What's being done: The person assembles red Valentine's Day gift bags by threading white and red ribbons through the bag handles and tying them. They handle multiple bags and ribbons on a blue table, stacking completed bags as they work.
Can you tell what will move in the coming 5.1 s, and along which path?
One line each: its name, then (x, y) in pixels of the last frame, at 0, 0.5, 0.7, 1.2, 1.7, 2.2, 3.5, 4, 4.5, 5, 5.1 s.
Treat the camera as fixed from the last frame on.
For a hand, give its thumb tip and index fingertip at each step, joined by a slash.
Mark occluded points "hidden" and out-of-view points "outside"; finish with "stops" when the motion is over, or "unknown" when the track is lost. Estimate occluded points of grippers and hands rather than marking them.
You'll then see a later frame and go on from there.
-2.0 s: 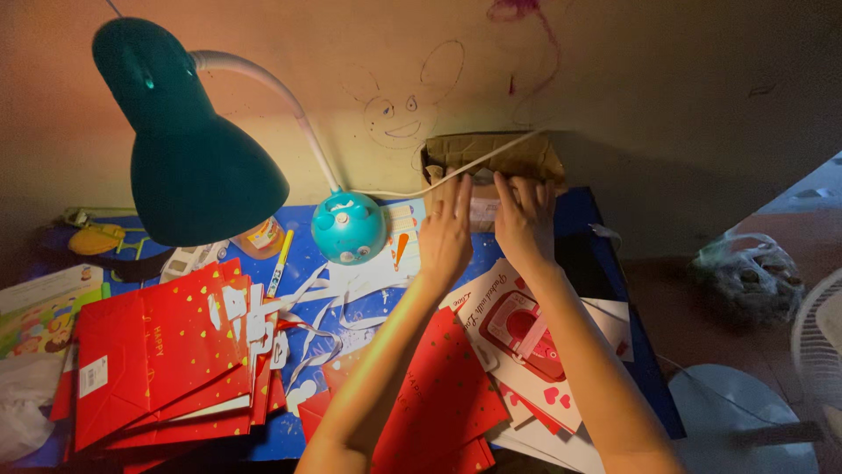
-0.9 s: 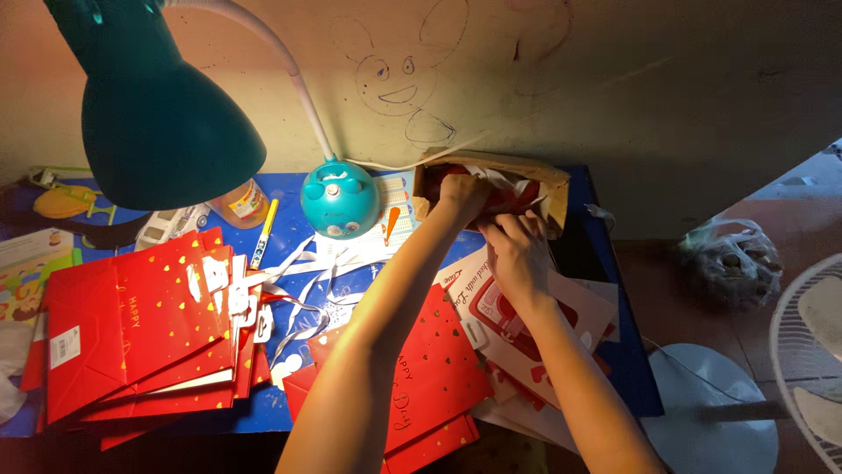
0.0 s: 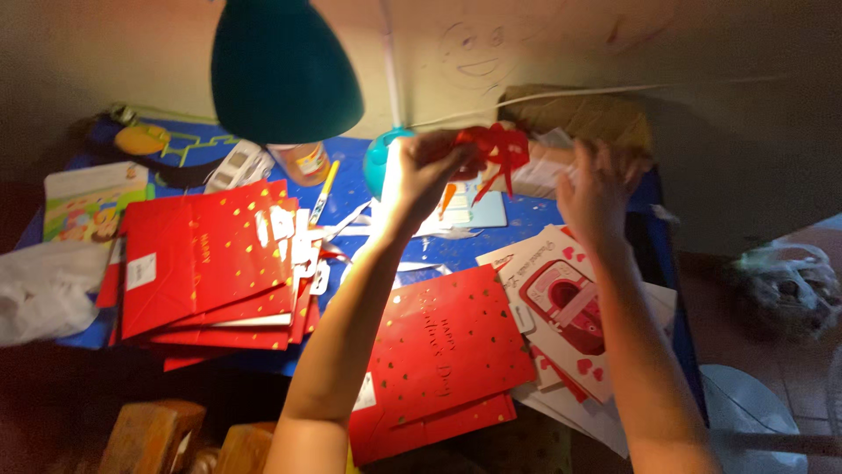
cardboard box: (576, 142) (522, 180) stops
red Valentine's gift bag: (441, 345) (441, 345) (441, 345) (441, 345) (441, 345) (434, 334) (434, 345) (390, 349) stops
red ribbon: hidden hidden (456, 240) (467, 268) (477, 297) (487, 326) (570, 389) (482, 355) (474, 379) (456, 380) (451, 379)
red ribbon: (495, 149) (434, 259) (430, 267) (407, 245) stops
left hand: (466, 148)/(475, 136) (424, 261)/(432, 232) (408, 242)/(409, 221) (442, 305)/(433, 270) (442, 270)/(442, 262) (468, 331)/(473, 308) (528, 359)/(519, 303) (447, 372)/(443, 343) (439, 378)/(444, 359) (442, 376)/(445, 373) (437, 376)/(440, 372)
right hand: (562, 169)/(576, 136) (460, 268)/(452, 250) (489, 245)/(481, 232) (564, 426)/(566, 425) outside (496, 330)/(487, 316) (617, 322)/(615, 324) (488, 356)/(486, 351) (459, 382)/(461, 373) (459, 378)/(463, 369) (452, 385)/(466, 367)

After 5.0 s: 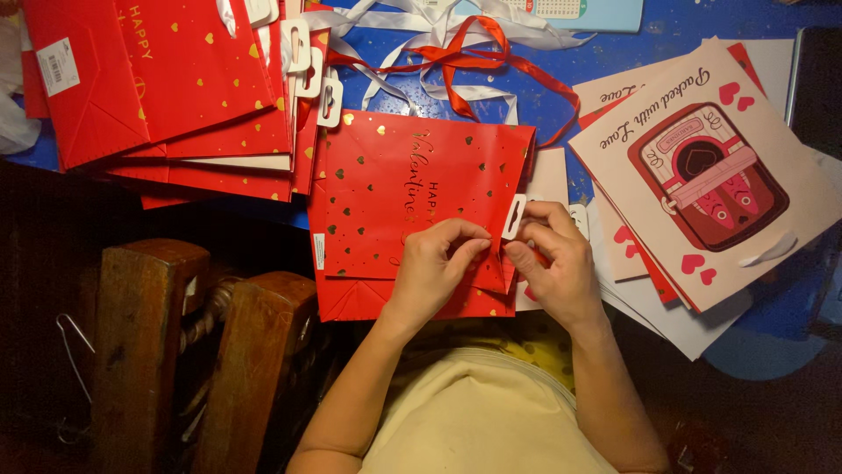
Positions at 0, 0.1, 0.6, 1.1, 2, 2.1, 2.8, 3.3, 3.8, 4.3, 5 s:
red ribbon: (497, 246) (491, 244) (440, 218) (441, 216) (491, 222) (491, 222) (486, 219) (485, 202) (513, 189) (562, 167) (495, 243)
left hand: (481, 239)/(485, 235) (476, 238)/(480, 234) (373, 198)/(378, 194) (365, 189)/(368, 184) (489, 201)/(494, 186) (490, 203)/(494, 189) (492, 194)/(495, 176) (503, 197)/(502, 167) (512, 219)/(507, 169) (531, 254)/(518, 170) (480, 242)/(489, 192)
right hand: (503, 245)/(509, 234) (493, 250)/(511, 232) (515, 236)/(517, 220) (506, 232)/(518, 216) (501, 239)/(525, 173) (500, 239)/(524, 174) (517, 202)/(508, 177) (533, 181)/(530, 180) (601, 172)/(589, 169) (616, 170)/(604, 163) (511, 268)/(495, 254)

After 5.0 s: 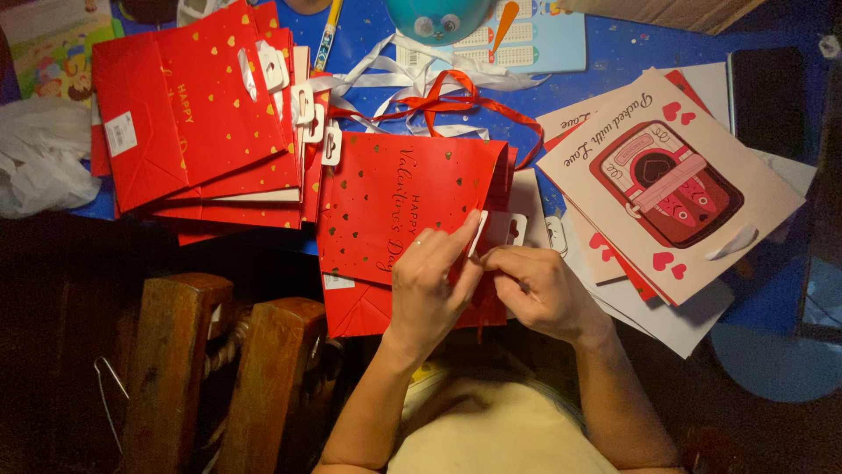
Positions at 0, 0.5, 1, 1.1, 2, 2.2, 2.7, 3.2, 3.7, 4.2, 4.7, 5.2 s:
red Valentine's gift bag: (414, 213) (408, 217) (414, 219) (425, 223) (720, 157) (709, 189) (687, 182) stops
red Valentine's gift bag: (366, 309) (366, 309) (366, 309) (366, 309) (412, 260) (411, 258) (411, 256) (403, 256) (414, 240) stops
red ribbon: (489, 261) hidden hidden hidden (736, 260) (751, 252) (738, 257) stops
red ribbon: (513, 115) (513, 115) (513, 115) (513, 115) (513, 115) (513, 115) (518, 121) (511, 111) (592, 184) (552, 200) (555, 201) (479, 255)
red ribbon: (438, 101) (438, 101) (438, 101) (438, 101) (438, 101) (438, 101) (438, 101) (438, 101) (481, 136) (532, 167) stops
left hand: (471, 257)/(473, 209) (419, 258)/(432, 215) (445, 273)/(456, 228) (472, 280)/(488, 244) (509, 283)/(516, 266) (493, 280)/(489, 247) (488, 282)/(477, 228) (452, 269)/(452, 259) (469, 249)/(471, 240) (468, 273)/(472, 247) (474, 271)/(479, 255) (465, 258)/(467, 256)
right hand: (505, 282)/(490, 270) (477, 296)/(463, 280) (538, 244)/(542, 194) (526, 241)/(511, 205) (767, 257)/(782, 239) (784, 263)/outside (519, 185)/(518, 176) (533, 168)/(534, 163) (723, 222)/(736, 205) (486, 267)/(487, 258) (495, 267)/(496, 258) (493, 261)/(491, 218)

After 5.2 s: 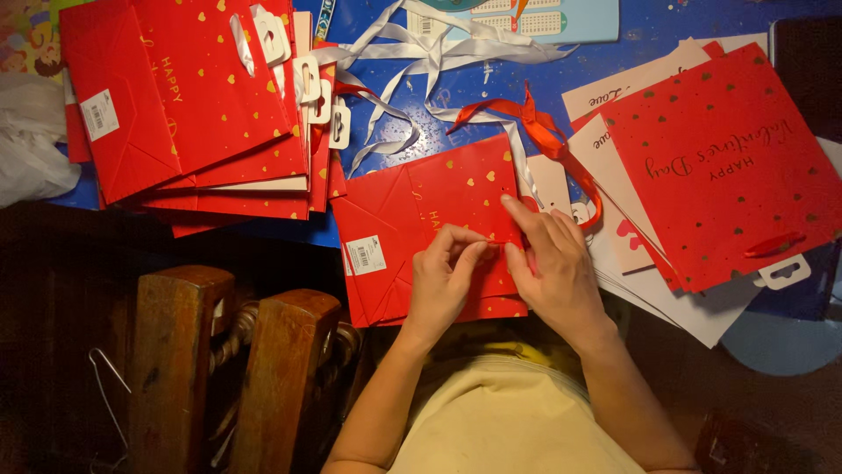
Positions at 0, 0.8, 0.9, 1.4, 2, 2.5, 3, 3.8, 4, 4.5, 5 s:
red ribbon: (497, 244) (438, 227) (438, 227) (440, 223) (457, 230) (477, 239) (460, 252) (471, 245) (473, 242) (480, 239) (490, 216)
left hand: (478, 244)/(479, 242) (349, 221)/(350, 218) (349, 220)/(350, 217) (354, 218)/(354, 210) (387, 235)/(381, 229) (465, 204)/(457, 201) (460, 181)/(465, 176) (474, 199)/(461, 182) (478, 195)/(463, 180) (482, 186)/(471, 168) (499, 238)/(488, 205)
right hand: (509, 249)/(508, 204) (519, 241)/(510, 219) (517, 241)/(510, 220) (509, 233)/(513, 227) (507, 224)/(511, 226) (488, 266)/(490, 225) (500, 231)/(521, 178) (508, 203)/(494, 188) (507, 203)/(493, 187) (501, 194)/(496, 182) (504, 194)/(499, 184)

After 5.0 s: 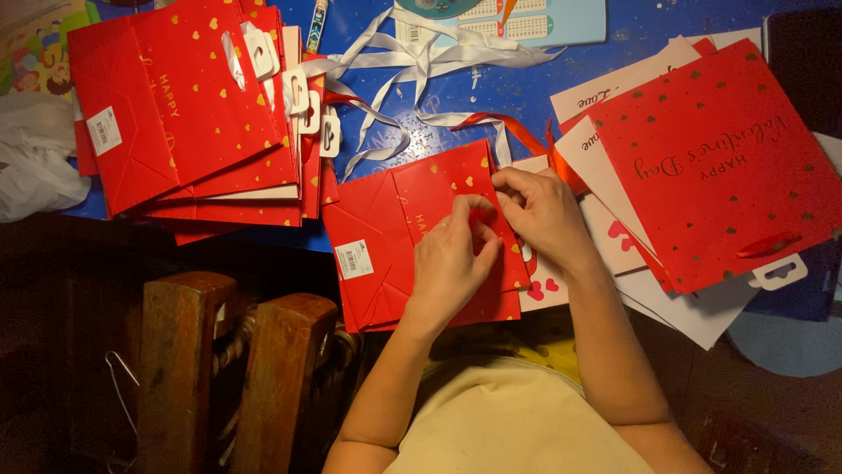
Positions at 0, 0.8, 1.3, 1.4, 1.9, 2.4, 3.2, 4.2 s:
red ribbon: (484, 219) (478, 227) (483, 213) (486, 207) (489, 218) (481, 216) (475, 218) (500, 237)
left hand: (495, 240)/(483, 208) (454, 204)/(461, 188) (462, 210)/(477, 222) (466, 215)/(482, 215) (478, 227)/(477, 185) (470, 219)/(476, 190) (485, 241)/(471, 188) (496, 254)/(477, 188)
right hand: (500, 196)/(495, 186) (506, 192)/(504, 181) (533, 164)/(528, 164) (558, 151)/(548, 151) (527, 247)/(521, 228) (504, 250)/(501, 239) (504, 257)/(501, 247) (548, 269)/(559, 270)

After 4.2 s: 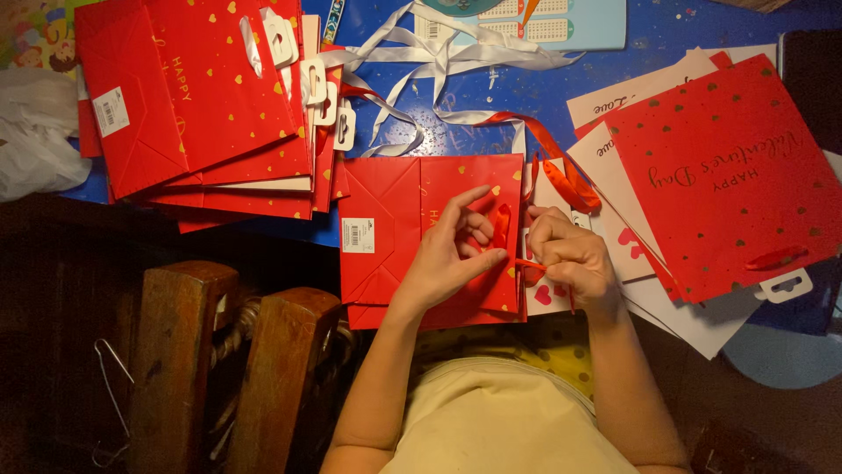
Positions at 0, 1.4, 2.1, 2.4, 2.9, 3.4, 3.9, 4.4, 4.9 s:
red Valentine's gift bag: (432, 234) (437, 232) (401, 242) (430, 229) (433, 223) (442, 219) stops
red ribbon: (507, 240) (473, 272) (493, 269) (500, 267) (511, 265) (511, 265) hidden hidden hidden
red ribbon: (560, 171) (560, 171) (560, 171) (560, 171) (550, 160) (563, 170) (565, 172) (565, 171) (501, 239)
left hand: (501, 256)/(485, 189) (489, 278)/(481, 246) (485, 392)/(495, 421) (516, 292)/(495, 241) (513, 276)/(497, 241) (491, 246)/(493, 233) (495, 245)/(496, 232) (501, 249)/(501, 246) (469, 233)/(469, 230)
right hand: (554, 273)/(564, 275) (542, 259)/(554, 199) (530, 266)/(512, 245) (532, 249)/(507, 237) (543, 169)/(554, 153) (549, 203)/(549, 194) (515, 254)/(522, 247) (522, 245)/(527, 239) (529, 233)/(523, 217)

